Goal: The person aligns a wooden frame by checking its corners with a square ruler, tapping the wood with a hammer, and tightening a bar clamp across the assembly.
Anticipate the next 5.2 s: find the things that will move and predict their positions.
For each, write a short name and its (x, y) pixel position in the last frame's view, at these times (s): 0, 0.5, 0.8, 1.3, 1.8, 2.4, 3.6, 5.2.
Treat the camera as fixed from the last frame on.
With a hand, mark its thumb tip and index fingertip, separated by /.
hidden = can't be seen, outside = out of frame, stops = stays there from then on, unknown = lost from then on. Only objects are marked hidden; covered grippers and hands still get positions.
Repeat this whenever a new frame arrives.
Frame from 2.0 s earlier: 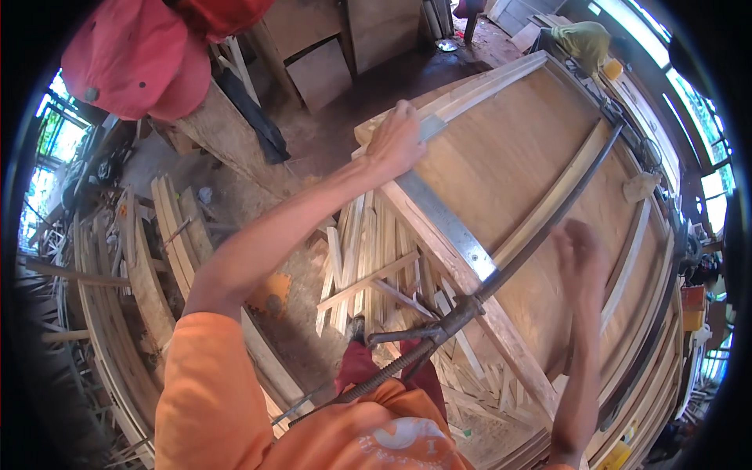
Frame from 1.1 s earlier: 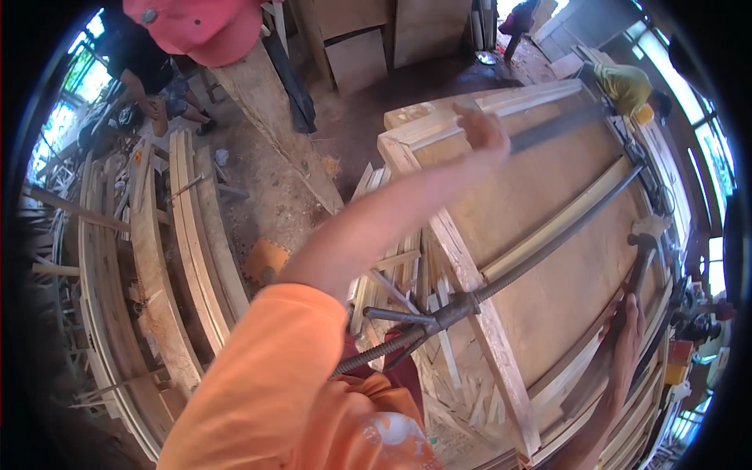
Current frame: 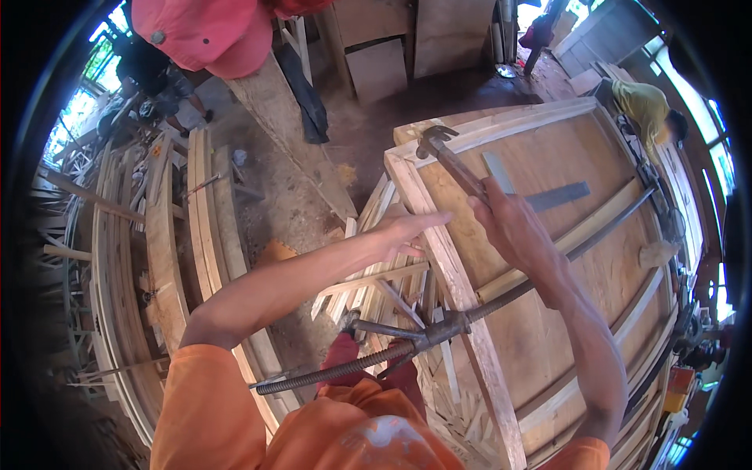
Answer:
metal try square: (543, 201) (543, 201) (543, 201) (543, 201) (543, 201) (543, 201) (543, 201) (528, 175)
claw hammer with wooden handle: (479, 194) (460, 181) (462, 164) (454, 145) (487, 161) (470, 200) (477, 194) (587, 305)
left hand: (451, 212)/(438, 212) (452, 216)/(443, 218) (453, 216)/(446, 219) (451, 220)/(444, 225) (449, 217)/(441, 221) (449, 218)/(443, 221) (450, 213)/(441, 217) (508, 208)/(513, 189)
right hand: (475, 198)/(490, 196) (464, 185)/(481, 186) (471, 169)/(489, 170) (463, 148)/(477, 139) (498, 199)/(515, 206) (486, 210)/(502, 208) (493, 214)/(512, 212) (580, 328)/(600, 310)

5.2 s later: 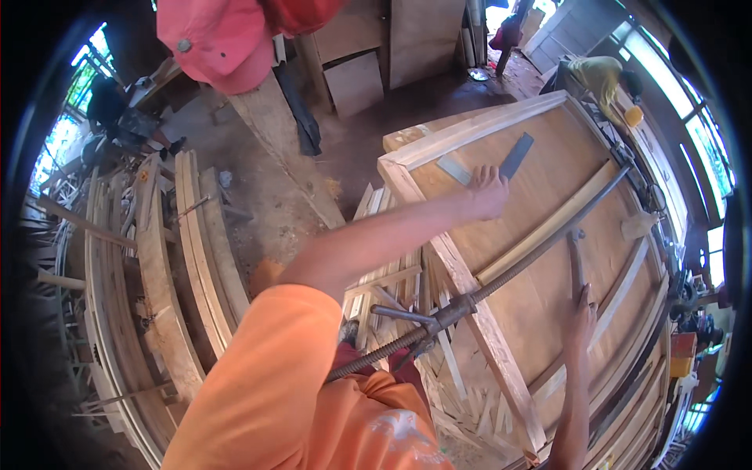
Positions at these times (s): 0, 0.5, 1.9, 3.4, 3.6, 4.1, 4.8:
metal try square: (509, 167) (520, 195) (429, 198) (447, 219) (444, 214) (424, 204) (421, 203)
left hand: (493, 201)/(496, 183) (483, 201)/(488, 178) (450, 154)/(449, 134) (444, 157)/(440, 133) (443, 158)/(442, 141) (429, 145)/(424, 139) (425, 155)/(421, 148)
right hand: (575, 303)/(592, 284) (575, 270)/(603, 242) (452, 228)/(466, 220) (453, 229)/(457, 219) (456, 239)/(465, 235) (462, 241)/(467, 229) (471, 186)/(470, 185)

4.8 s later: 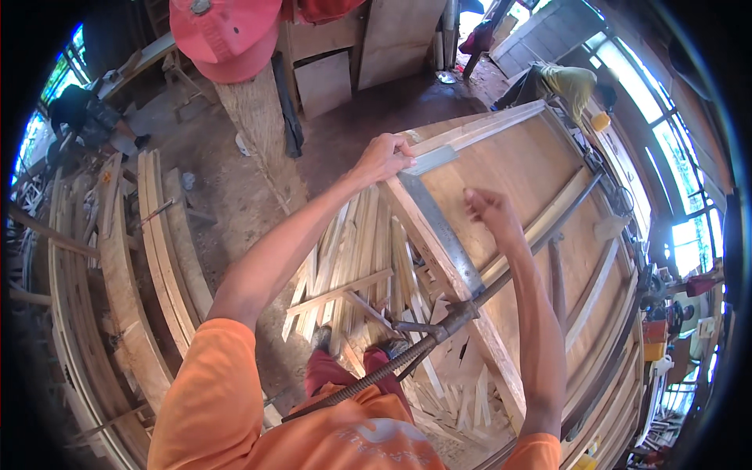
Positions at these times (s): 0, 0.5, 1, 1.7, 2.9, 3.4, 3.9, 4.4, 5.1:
metal try square: (430, 214) (441, 214) (454, 217) (458, 219) (434, 215) (422, 208) (423, 212) stops
left hand: (415, 161)/(410, 154) (404, 165)/(407, 154) (398, 141)/(402, 139) (410, 168)/(414, 154) (402, 161)/(401, 152) (397, 160)/(391, 147) (408, 157)/(405, 135) (432, 163)/(426, 145) (429, 165)/(426, 145)
right hand: (463, 193)/(459, 192) (453, 153)/(460, 153) (464, 155)/(468, 153) (465, 154)/(468, 156) (507, 240)/(506, 238) (456, 245)/(460, 242) (452, 244)/(459, 243) (447, 244)/(453, 239) (452, 222)/(456, 237)

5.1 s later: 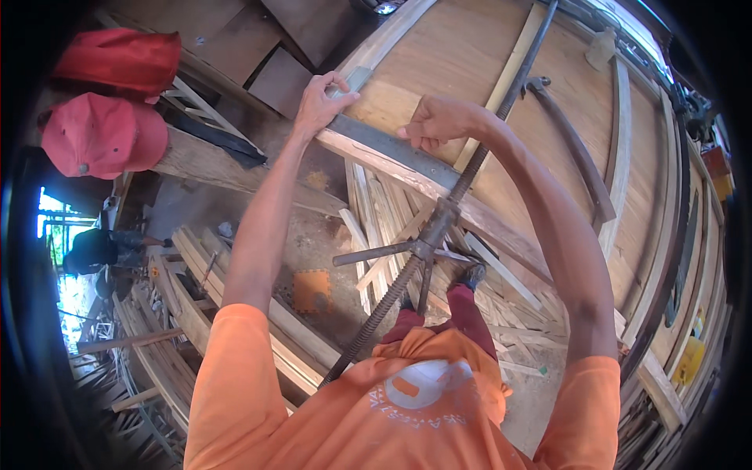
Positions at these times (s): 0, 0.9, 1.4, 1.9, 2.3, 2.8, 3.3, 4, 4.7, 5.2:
metal try square: (378, 141) (382, 142) (381, 138) (376, 144) (351, 131) (372, 130) (380, 130) (368, 133) (372, 147) (375, 155)
claw hammer with wooden handle: (579, 150) (579, 150) (579, 150) (579, 150) (579, 150) (597, 155) (590, 143) outside outside outside
left hand: (359, 95)/(347, 81) (358, 95)/(345, 79) (356, 97)/(345, 78) (350, 104)/(343, 82) (412, 165)/(401, 146) (430, 158)/(410, 154) (434, 156)/(414, 154) (426, 154)/(407, 149) (422, 159)/(409, 160) (424, 165)/(412, 164)
right hand: (397, 131)/(419, 142) (410, 129)/(430, 142) (569, 103)/(571, 111) (430, 164)/(434, 159) (429, 160)/(428, 154) (600, 153)/(607, 159) (589, 147)/(601, 152) outside outside outside

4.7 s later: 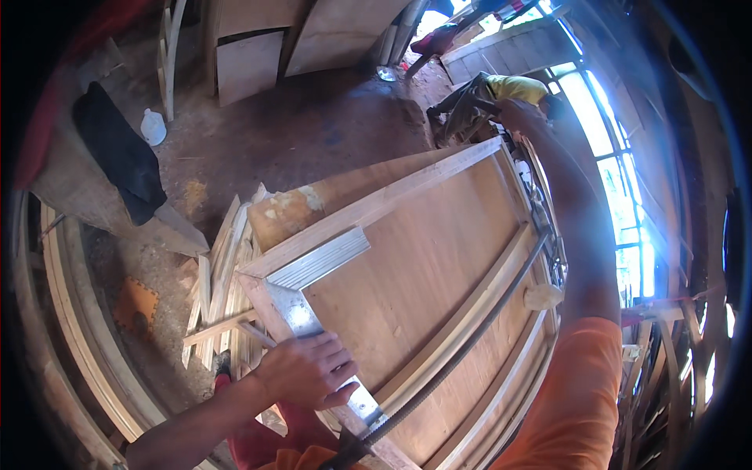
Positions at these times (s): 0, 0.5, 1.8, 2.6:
metal try square: (302, 320) (299, 325) (313, 311) (316, 306)
claw hammer with wooden handle: (508, 115) (484, 38) (499, 82) (463, 295)
left hand: (355, 381)/(338, 366) (354, 385)/(339, 370) (358, 372)/(344, 363) (362, 380)/(353, 358)
right hand: (504, 114)/(497, 108) (488, 49)/(482, 40) (517, 94)/(518, 85) (463, 318)/(469, 300)

